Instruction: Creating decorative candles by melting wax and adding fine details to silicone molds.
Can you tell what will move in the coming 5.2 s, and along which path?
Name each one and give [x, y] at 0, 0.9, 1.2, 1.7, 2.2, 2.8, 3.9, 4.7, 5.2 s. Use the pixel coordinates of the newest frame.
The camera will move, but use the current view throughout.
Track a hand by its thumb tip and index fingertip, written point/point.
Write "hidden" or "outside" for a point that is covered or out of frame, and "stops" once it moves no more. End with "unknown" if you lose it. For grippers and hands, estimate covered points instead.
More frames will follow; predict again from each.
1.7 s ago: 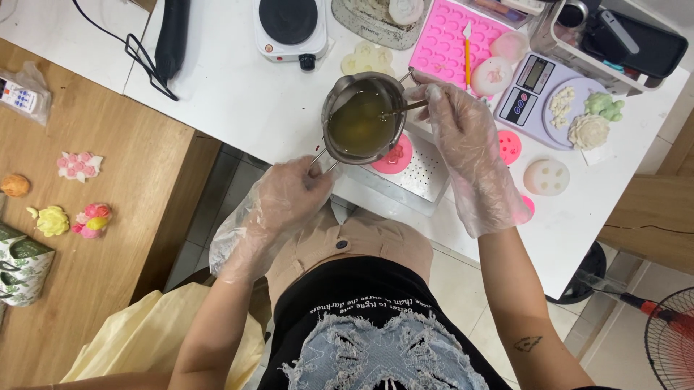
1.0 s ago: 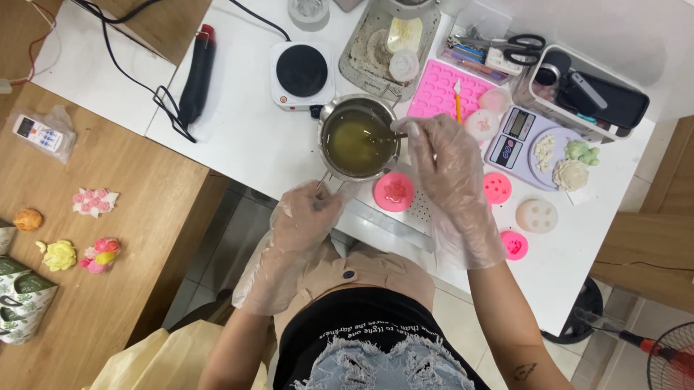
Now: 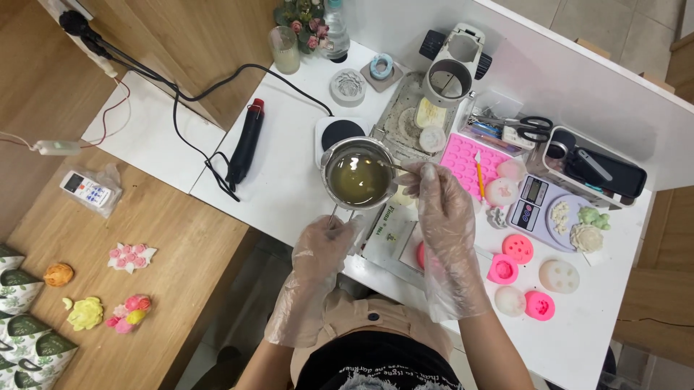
steel melting pot with wire handle: [359, 173] [345, 151] [345, 150] [342, 141] stops
small gold spoon: [395, 167] [371, 157] [377, 154] [362, 152] [360, 149] [361, 145] stops
left hand: [355, 225]/[347, 236] [350, 196]/[339, 216] [348, 194]/[340, 213] [346, 181]/[336, 197] [345, 178]/[340, 188] [346, 175]/[339, 185] [298, 169]/[279, 183] [389, 240]/[379, 248] [386, 264]/[376, 262]
right hand: [427, 171]/[411, 169] [381, 162]/[377, 154] [405, 151]/[391, 155] [389, 140]/[376, 144] [382, 134]/[374, 140] [380, 130]/[372, 136] [489, 166]/[473, 162] [543, 256]/[533, 251] [545, 199]/[542, 199]

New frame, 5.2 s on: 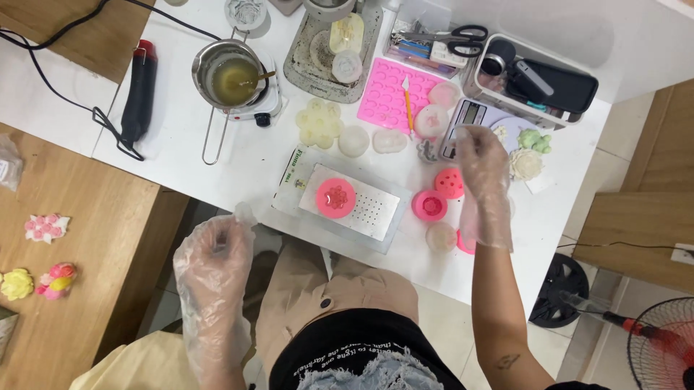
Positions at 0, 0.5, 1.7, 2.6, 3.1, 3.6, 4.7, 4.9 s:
yellow sculpting tool with white tips: [408, 106] [412, 92] [461, 123] [416, 223] [404, 193] [392, 203] [401, 203] [397, 215]
left hand: [242, 223]/[237, 221] [244, 234]/[239, 239] [245, 223]/[242, 216] [323, 242]/[304, 180] [333, 229]/[319, 173] [333, 222]/[323, 176] stops
right hand: [462, 134]/[465, 133] [415, 123]/[417, 110] [452, 132]/[481, 99] [450, 214]/[417, 209] [392, 179]/[389, 182] [385, 196]/[386, 196] [399, 195]/[397, 197] [394, 208]/[392, 211]

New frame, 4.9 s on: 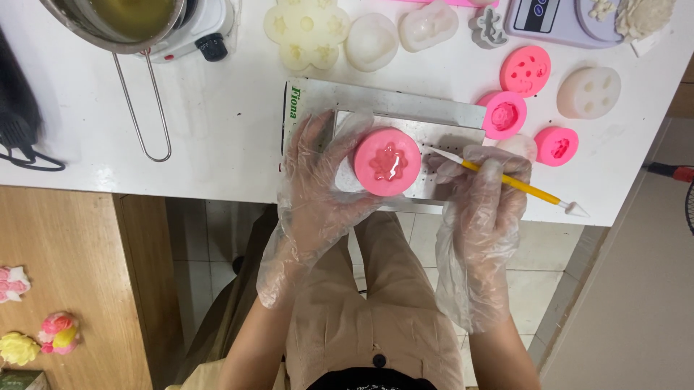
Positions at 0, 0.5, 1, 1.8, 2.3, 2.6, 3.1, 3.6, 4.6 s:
yellow sculpting tool with white tips: [507, 181] [501, 109] [477, 84] [449, 78] [449, 74] [445, 70] [450, 65] [458, 72] [458, 79]
left hand: [386, 197]/[357, 131] [391, 199]/[362, 131] [397, 204]/[353, 137] [410, 197]/[344, 132] [408, 192]/[348, 132] stops
right hand: [497, 167]/[486, 167] [479, 101]/[460, 111] [450, 104]/[432, 100] [423, 93]/[402, 98] [424, 89]/[407, 96] [420, 89]/[404, 98] [422, 80]/[411, 96] [427, 91]/[416, 109] [430, 91]/[418, 110]

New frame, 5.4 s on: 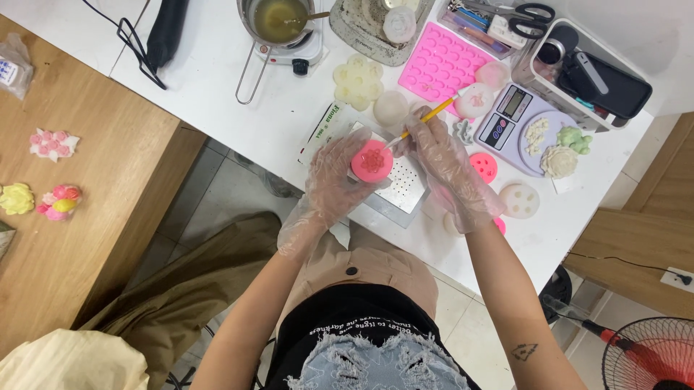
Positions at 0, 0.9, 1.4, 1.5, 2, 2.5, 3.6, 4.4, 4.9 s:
steel melting pot with wire handle: [275, 14] [275, 14] [275, 14] [275, 14] [275, 14] [275, 14] [275, 14] [272, 10] outside
yellow sculpting tool with white tips: [427, 117] [429, 117] [424, 117] [424, 117] [425, 115] [432, 118] [396, 43] [338, 69] [350, 61]
left hand: [387, 183]/[365, 133] [386, 184]/[365, 132] [385, 184]/[365, 136] [386, 184]/[365, 136] [385, 184]/[366, 134] [386, 184]/[366, 134] [369, 188]/[343, 132] [257, 81]/[272, 103] [254, 77]/[270, 99]
right hand: [413, 117]/[405, 127] [413, 117]/[407, 127] [408, 118]/[404, 131] [408, 120]/[404, 132] [411, 121]/[407, 131] [418, 117]/[409, 129] [368, 36]/[362, 45] [314, 56]/[322, 54] [323, 44]/[328, 40]

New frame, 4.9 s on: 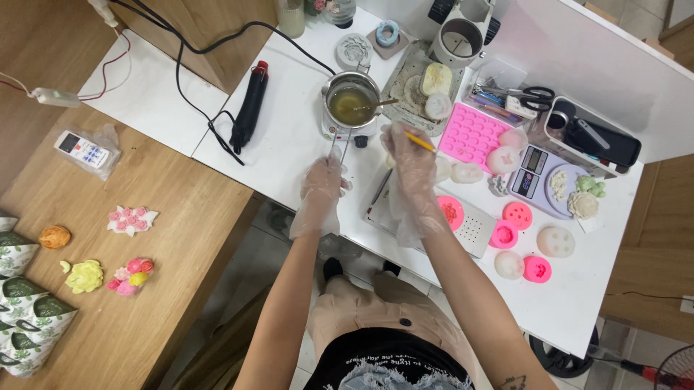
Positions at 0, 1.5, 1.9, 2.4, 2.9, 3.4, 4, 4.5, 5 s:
steel melting pot with wire handle: [351, 100] [369, 97] stops
yellow sculpting tool with white tips: [419, 141] [492, 174] [491, 174] [490, 177] [486, 174] [483, 176] [495, 191] [504, 221] [497, 235]
left hand: [334, 154]/[340, 172] [453, 268]/[413, 246] [464, 255]/[437, 226] [490, 250]/[456, 219] [481, 272]/[447, 243] [468, 276]/[431, 247] [459, 230]/[412, 207] [445, 245]/[410, 212] [434, 247]/[399, 210]
right hand: [399, 129]/[399, 126] [482, 171]/[472, 180] [480, 172]/[471, 181] [480, 173]/[471, 185] [476, 175]/[468, 184] [472, 176]/[465, 187] [481, 189]/[467, 192] [483, 208]/[479, 214] [478, 218]/[475, 223]

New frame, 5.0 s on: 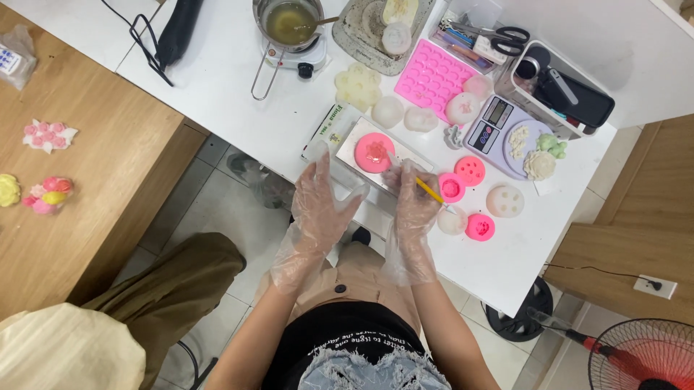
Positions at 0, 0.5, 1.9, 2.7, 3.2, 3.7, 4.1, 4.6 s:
yellow sculpting tool with white tips: [425, 187] [422, 198] [420, 207] [430, 203] [432, 202] [433, 206] [432, 206] [439, 205]
left hand: [361, 197]/[322, 153] [352, 203]/[318, 155] [340, 211]/[313, 161] [338, 212]/[308, 164] [334, 211]/[301, 164] stops
right hand: [407, 168]/[406, 173] [409, 175]/[407, 182] [410, 181]/[408, 193] [418, 176]/[417, 187] [417, 175]/[418, 188] [419, 181]/[418, 193] [417, 179]/[417, 192] [424, 177]/[422, 190]

